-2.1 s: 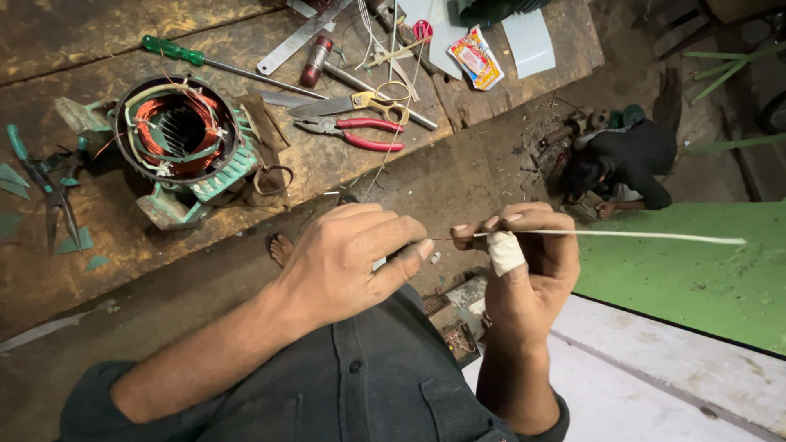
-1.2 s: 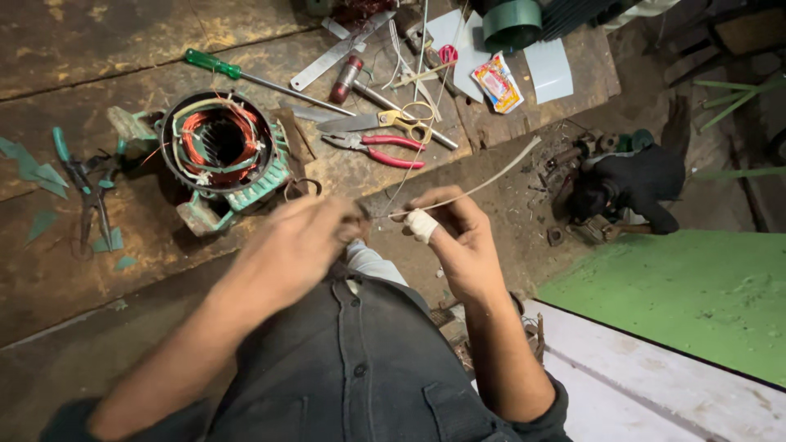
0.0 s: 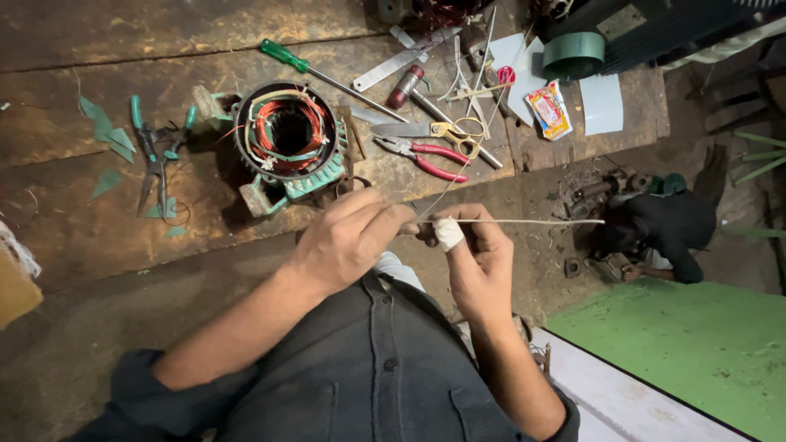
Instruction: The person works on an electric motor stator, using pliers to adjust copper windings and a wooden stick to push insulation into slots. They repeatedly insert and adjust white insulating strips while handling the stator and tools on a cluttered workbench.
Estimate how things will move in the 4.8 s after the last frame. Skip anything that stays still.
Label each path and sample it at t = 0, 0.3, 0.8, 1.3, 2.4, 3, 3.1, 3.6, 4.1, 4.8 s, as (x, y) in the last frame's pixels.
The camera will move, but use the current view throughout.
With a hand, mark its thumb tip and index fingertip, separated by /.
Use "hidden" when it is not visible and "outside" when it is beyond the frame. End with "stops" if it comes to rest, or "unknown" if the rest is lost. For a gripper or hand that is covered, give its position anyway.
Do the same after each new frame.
white insulating sleeve: (516, 221) (519, 222) (500, 204) (471, 172) (500, 286) (248, 192) (262, 202) (203, 180) (216, 188) (216, 188)
long white insulating sleeve: (476, 145) (476, 145) (476, 145) (476, 145) (476, 145) (476, 145) (476, 145) (476, 145) (502, 148) (503, 134)
left hand: (393, 227)/(404, 214) (385, 219)/(404, 204) (384, 214)/(385, 200) (369, 223)/(383, 206) (470, 287)/(497, 276) (325, 227)/(325, 221) (319, 225)/(320, 216) (167, 195)/(159, 217) (359, 196)/(340, 174) (405, 195)/(382, 178)
right hand: (442, 225)/(438, 221) (431, 222)/(433, 223) (431, 215)/(427, 204) (413, 200)/(416, 211) (539, 280)/(551, 280) (513, 361)/(505, 355) (495, 361)/(489, 357) (507, 200)/(505, 178) (491, 175)/(477, 160) (485, 155)/(487, 138)

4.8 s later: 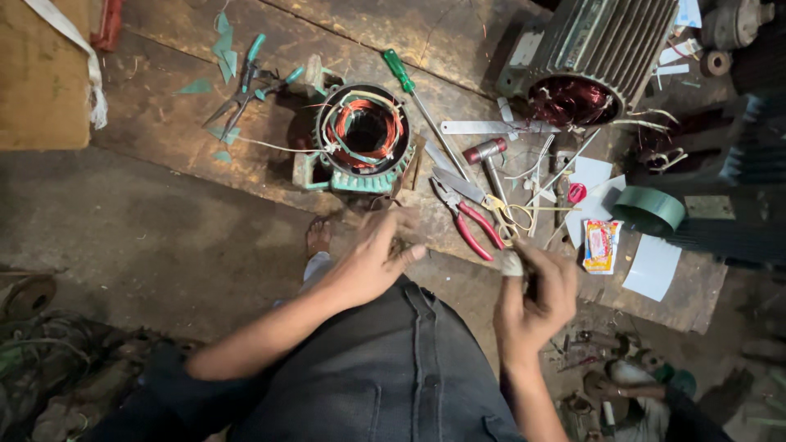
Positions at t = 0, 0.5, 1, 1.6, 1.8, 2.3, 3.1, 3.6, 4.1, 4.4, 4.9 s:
white insulating sleeve: hidden hidden hidden hidden hidden hidden hidden hidden (617, 222) (638, 214) (645, 270)
long white insulating sleeve: (540, 248) (463, 231) (481, 267) (483, 190) (567, 132) (598, 131) (566, 135) (558, 149) (551, 163) stops
gold-handled scissors: (491, 203) (491, 203) (491, 203) (491, 203) (488, 217) (477, 224) (484, 246) (508, 218) stops
left hand: (423, 248)/(412, 220) (400, 271)/(434, 250) (418, 266)/(444, 244) (485, 205)/(484, 201) (495, 196)/(492, 195) (534, 199)/(518, 192) (493, 211)/(484, 205) (508, 265)/(541, 272) (385, 183)/(410, 154) (388, 186)/(410, 168) (519, 299)/(523, 289)
right hand: (514, 256)/(524, 242) (462, 247)/(465, 226) (458, 265)/(462, 233) (500, 251)/(514, 229) (514, 244)/(521, 227) (500, 254)/(499, 256) (496, 282)/(492, 285) (503, 251)/(479, 241) (549, 262)/(539, 257) (563, 266)/(555, 258) (578, 309)/(571, 303)

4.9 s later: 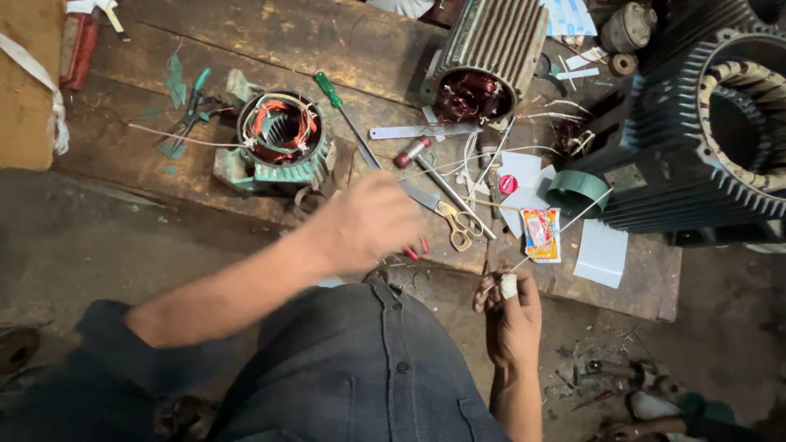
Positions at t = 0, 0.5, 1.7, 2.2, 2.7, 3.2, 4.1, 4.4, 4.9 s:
white insulating sleeve: (559, 231) (627, 288) (656, 322) (610, 278) (622, 290) (621, 294) (597, 272) (568, 256) (499, 193)
left hand: (409, 243)/(409, 233) (448, 273)/(468, 256) (464, 288)/(457, 280) (464, 292)/(465, 282) (464, 294)/(465, 284) (465, 295)/(468, 285) (444, 277)/(464, 255) (406, 232)/(423, 221) (381, 187)/(401, 174)
right hand: (506, 279)/(500, 275) (519, 283)/(533, 271) (524, 295)/(533, 285) (514, 293)/(527, 274) (513, 296)/(527, 278) (514, 294)/(532, 280) (475, 287)/(485, 275) (464, 258)/(468, 252) (421, 199)/(423, 199)

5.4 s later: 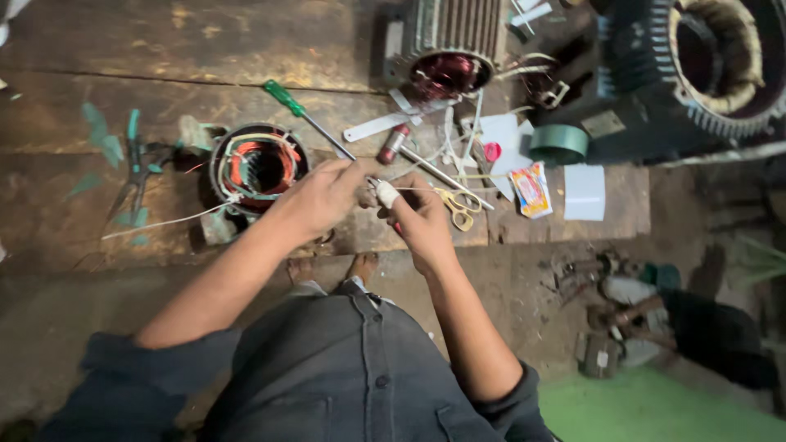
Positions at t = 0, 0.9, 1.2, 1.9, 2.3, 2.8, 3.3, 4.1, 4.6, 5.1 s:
white insulating sleeve: (448, 189) (283, 159) (275, 147) (289, 190) stops
left hand: (354, 196)/(377, 175) (347, 221)/(366, 211) (334, 204)/(349, 193) (288, 158)/(273, 150) (303, 203)/(310, 189) (301, 204)/(305, 195) (300, 204)/(307, 193) (275, 200)/(276, 188) (278, 220)/(271, 201) (267, 215)/(259, 192)
right hand: (386, 194)/(385, 195) (524, 363)/(519, 348) (553, 355)/(540, 351) (398, 315)/(383, 290) (372, 193)/(357, 188) (413, 223)/(395, 229) (731, 441)/outside (344, 261)/(343, 248) (330, 269)/(328, 263) (303, 288)/(302, 276)

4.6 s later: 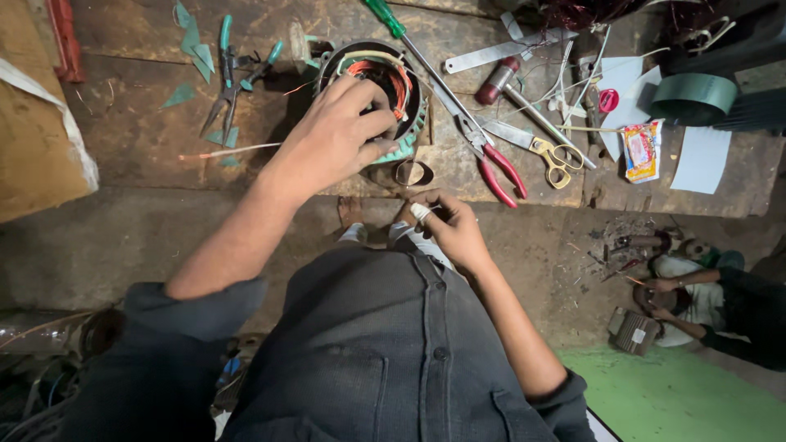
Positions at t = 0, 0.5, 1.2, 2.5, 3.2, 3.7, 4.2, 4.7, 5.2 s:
long white insulating sleeve: (577, 83) (577, 83) (577, 83) (577, 83) (577, 83) (599, 63) (611, 52) (533, 96) (446, 214)
left hand: (390, 150)/(387, 127) (375, 144)/(374, 116) (373, 150)/(376, 132) (365, 143)/(363, 131) (367, 244)/(366, 234) (382, 221)/(381, 213) (425, 229)/(424, 217) (437, 223)/(437, 209) (428, 238)/(435, 217)
right hand: (417, 211)/(414, 205) (394, 227)/(394, 214) (397, 236)/(389, 231) (403, 215)/(401, 204) (399, 260)/(392, 240) (584, 117)/(569, 88) (668, 170)/(668, 125) (487, 176)/(480, 159) (461, 225)/(443, 189)

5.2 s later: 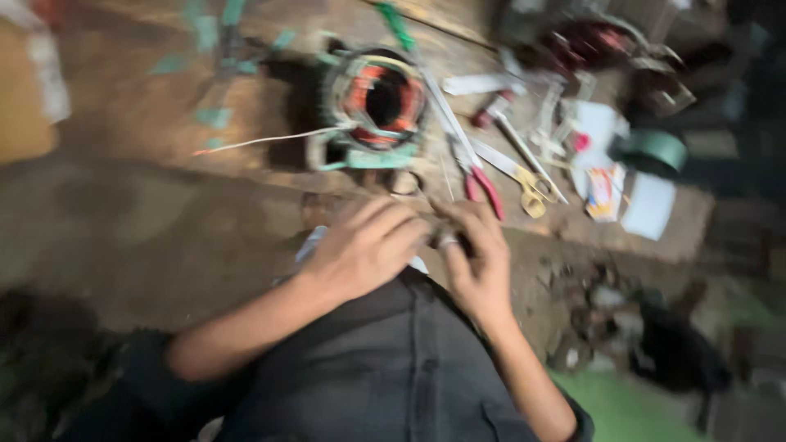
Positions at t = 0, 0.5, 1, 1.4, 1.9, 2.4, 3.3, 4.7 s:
long white insulating sleeve: (436, 227) (573, 222) (543, 137) (556, 128) stops
white insulating sleeve: hidden hidden hidden (488, 224) (621, 148) (661, 144) (274, 146) (697, 253)
gold-handled scissors: (524, 179) (524, 179) (535, 211) (525, 201) (533, 198) (541, 195) stops
left hand: (417, 248)/(426, 228) (523, 219)/(528, 202) (539, 145)/(528, 139) (535, 153)/(528, 145) (588, 252)/(598, 252) (362, 127)/(382, 112) (332, 178)/(329, 122) (458, 256)/(436, 248)
right hand: (449, 239)/(438, 203) (545, 200)/(551, 178) (529, 236)/(531, 242) (525, 227)/(532, 234) (577, 214)/(557, 211) (585, 217)/(581, 210) (377, 196)/(374, 153) (536, 255)/(551, 236)

